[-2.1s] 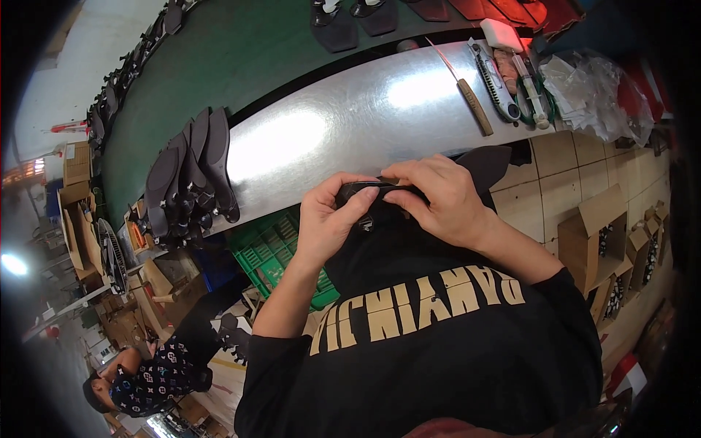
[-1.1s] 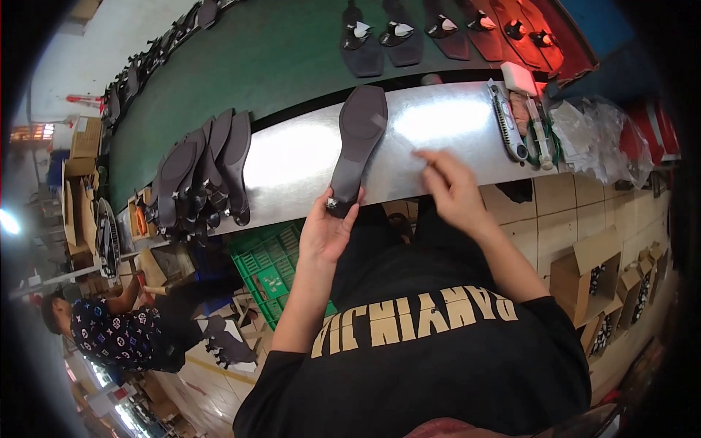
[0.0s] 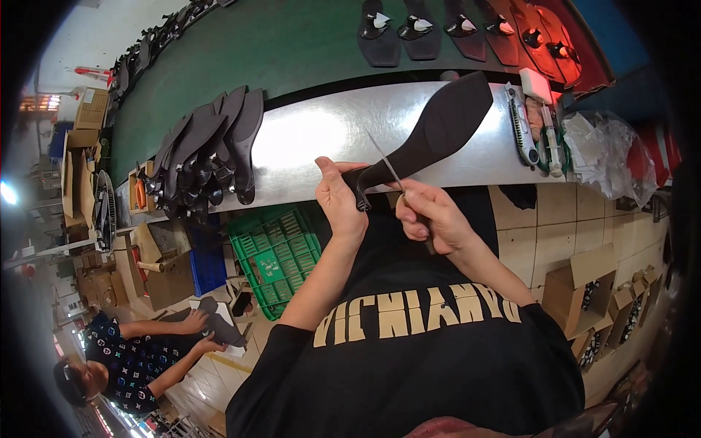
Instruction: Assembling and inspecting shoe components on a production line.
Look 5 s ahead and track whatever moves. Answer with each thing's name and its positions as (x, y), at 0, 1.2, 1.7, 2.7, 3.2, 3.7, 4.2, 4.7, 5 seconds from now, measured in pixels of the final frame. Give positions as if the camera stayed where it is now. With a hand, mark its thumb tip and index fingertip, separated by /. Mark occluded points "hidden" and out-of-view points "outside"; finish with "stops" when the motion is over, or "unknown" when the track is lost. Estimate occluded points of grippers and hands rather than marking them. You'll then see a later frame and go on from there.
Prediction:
wooden-handled metal file: (402, 189) (484, 120) stops
black shoe sole with attached heel: (422, 142) (187, 81) hidden hidden hidden hidden hidden hidden hidden
small clear packet with red label: hidden hidden hidden hidden hidden hidden (631, 166) (495, 218) (324, 237)
left hand: (316, 165)/(361, 169) (168, 147)/(172, 133) (156, 142)/(157, 144) (149, 178)/(150, 181) (151, 181)/(151, 184) (163, 187)/(162, 183) (349, 178)/(357, 169) (445, 256)/(464, 190) (301, 232)/(317, 213)
right hand: (407, 192)/(387, 183) (485, 139)/(485, 108) (639, 159)/(640, 155) (596, 172)/(597, 171) (605, 160)/(607, 148) (602, 155)/(603, 147) (631, 179)/(635, 178) (514, 253)/(513, 216) (356, 257)/(336, 212)

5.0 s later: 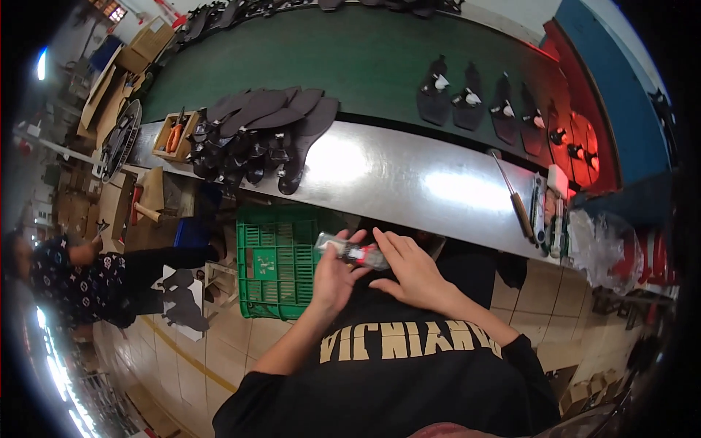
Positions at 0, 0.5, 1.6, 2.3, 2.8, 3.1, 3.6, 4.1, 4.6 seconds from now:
right hand: (377, 280)/(378, 233) (463, 205)/(458, 196) (456, 205)/(451, 199) stops

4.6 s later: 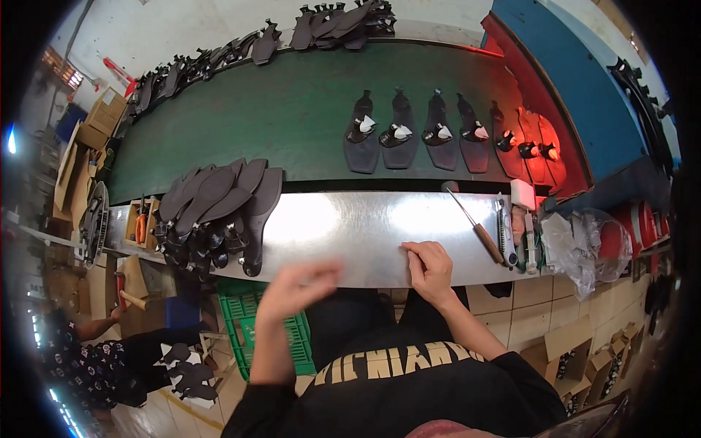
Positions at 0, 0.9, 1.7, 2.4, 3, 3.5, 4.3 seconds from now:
black shoe sole: (361, 138) (407, 259) (410, 298) (406, 301) (422, 309) (424, 311) (408, 305)
glossy black shoe heel: (359, 129) (392, 249) (367, 290) (366, 291) (378, 301) (384, 307) (379, 291)
left hand: (332, 285)/(338, 266) (381, 260)/(383, 243) (360, 293)/(361, 268) (361, 299)/(364, 274) (360, 310)/(368, 286) (363, 310)/(377, 291) (367, 299)/(374, 273)
right hand: (416, 253)/(410, 247) (430, 260)/(420, 229) (412, 315)/(409, 281) (408, 316)/(403, 289) (408, 317)/(402, 293) (401, 320)/(396, 294) (399, 321)/(392, 308)

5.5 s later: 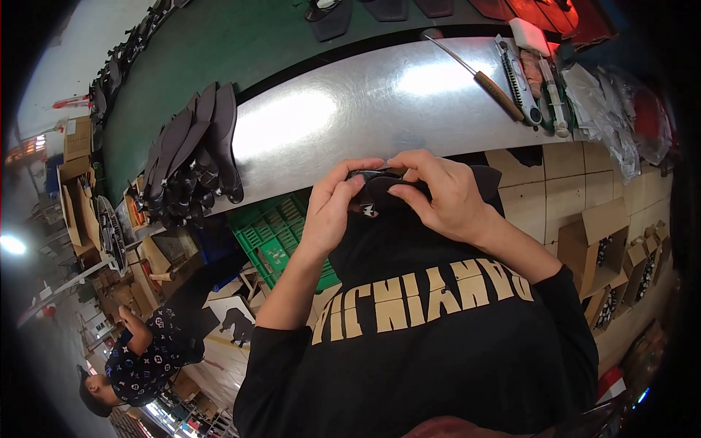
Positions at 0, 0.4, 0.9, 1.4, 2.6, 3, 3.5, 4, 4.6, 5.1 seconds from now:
wooden-handled metal file: (478, 76) (478, 76) (464, 62) (385, 168) (371, 180) (372, 178) (362, 206) (407, 133) (469, 72) (474, 76)
black shoe sole: (422, 186) (420, 192) (369, 151) (339, 103) (390, 135) (268, 116) (224, 100) (152, 152) hidden hidden
glossy black shoe heel: (368, 199) (368, 206) (287, 196) (317, 174) (322, 193) (335, 184) (262, 158) hidden hidden hidden
black shoe sole: (330, 16) (330, 16) (330, 16) (330, 16) (330, 16) (330, 16) (330, 16) (330, 16) (307, 4) (371, 87)
glossy black shoe heel: (320, 7) (320, 7) (320, 7) (320, 7) (320, 7) (320, 7) (320, 7) (320, 7) (303, 8) (350, 68)
left hand: (359, 177)/(376, 167) (371, 184)/(380, 180) (278, 167)/(295, 157) (299, 147)/(316, 144) (254, 185)/(322, 171) (306, 146)/(333, 161) (213, 149)/(239, 135) (132, 210)/(135, 205) (313, 16)/(302, 8) (344, 92)/(339, 69)
right hand: (398, 189)/(399, 165) (396, 193)/(399, 166) (449, 59)/(442, 43) (390, 173)/(366, 139) (378, 188)/(370, 186) (377, 184)/(377, 184) (366, 215)/(365, 212) (410, 140)/(410, 143) (473, 85)/(465, 53) (460, 80)/(442, 77)

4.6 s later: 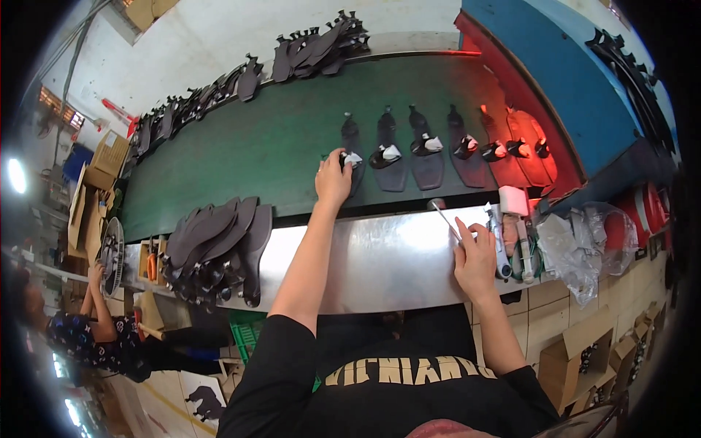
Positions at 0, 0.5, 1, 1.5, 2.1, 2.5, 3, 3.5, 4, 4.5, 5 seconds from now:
black shoe sole: (350, 160) (383, 257) (392, 316) (391, 326) (401, 332) (411, 333) (405, 329) (404, 334) (401, 330) (408, 332) (408, 338)
glossy black shoe heel: (346, 160) (373, 244) (357, 315) (353, 323) (361, 329) (370, 334) (372, 320) (372, 320) (369, 316) (365, 338) (365, 345)
left hand: (351, 165)/(344, 154) (365, 254)/(365, 236) (351, 315)/(353, 295) (351, 323)/(352, 301) (356, 332)/(358, 310) (357, 338)/(367, 317) (360, 326)/(372, 302) (363, 326)/(372, 303) (362, 323)/(372, 302) (364, 316)/(377, 310) (372, 329)/(379, 323)
right hand: (461, 249)/(460, 223) (446, 259)/(435, 252) (393, 335)/(396, 304) (395, 341)/(388, 318) (395, 341)/(385, 320) (391, 345)/(382, 322) (392, 336)/(391, 331) (387, 351)/(385, 339) (385, 346)/(386, 337) (391, 336)/(400, 332) (388, 340)/(396, 332)

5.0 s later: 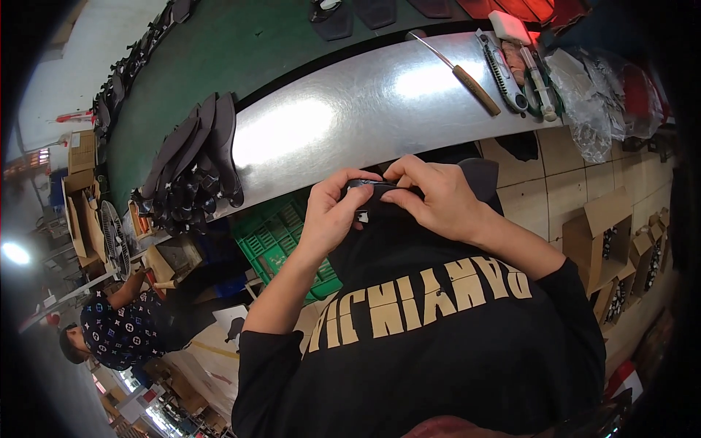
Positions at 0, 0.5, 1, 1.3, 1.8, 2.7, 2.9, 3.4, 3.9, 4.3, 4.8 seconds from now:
wooden-handled metal file: (457, 70) (457, 70) (398, 149) (377, 168) (388, 170) (354, 182) (342, 233) (414, 93) (456, 78) (456, 84) (489, 92)
black shoe sole: (416, 191) (376, 184) (337, 118) (358, 119) (371, 125) (290, 113) (274, 110) (111, 198) hidden hidden hidden
glossy black shoe heel: (361, 208) (312, 198) (326, 179) (341, 184) (321, 192) (325, 183) (309, 174) (116, 221) hidden hidden hidden
black shoe sole: (331, 16) (331, 16) (331, 16) (331, 16) (331, 16) (331, 16) (331, 16) (331, 16) (331, 16) (309, 9) (406, 98)
glossy black shoe heel: (323, 8) (323, 8) (323, 8) (323, 8) (323, 8) (323, 8) (323, 8) (323, 8) (323, 8) (313, 11) (346, 131)
left hand: (367, 187)/(376, 179) (324, 187)/(327, 174) (310, 159)/(323, 153) (325, 153)/(341, 154) (260, 178)/(317, 169) (286, 149)/(310, 155) (258, 145)/(294, 141) (101, 220)/(108, 213) (206, 88)/(192, 78) (321, 16)/(307, 11) (339, 141)/(336, 117)
right hand: (390, 196)/(398, 183) (381, 143)/(374, 138) (403, 157)/(384, 131) (381, 173)/(365, 147) (381, 173)/(363, 173) (365, 188)/(366, 186) (354, 235)/(356, 232) (424, 104)/(413, 96) (468, 91)/(461, 72) (465, 95)/(459, 64) (403, 101)/(404, 66)

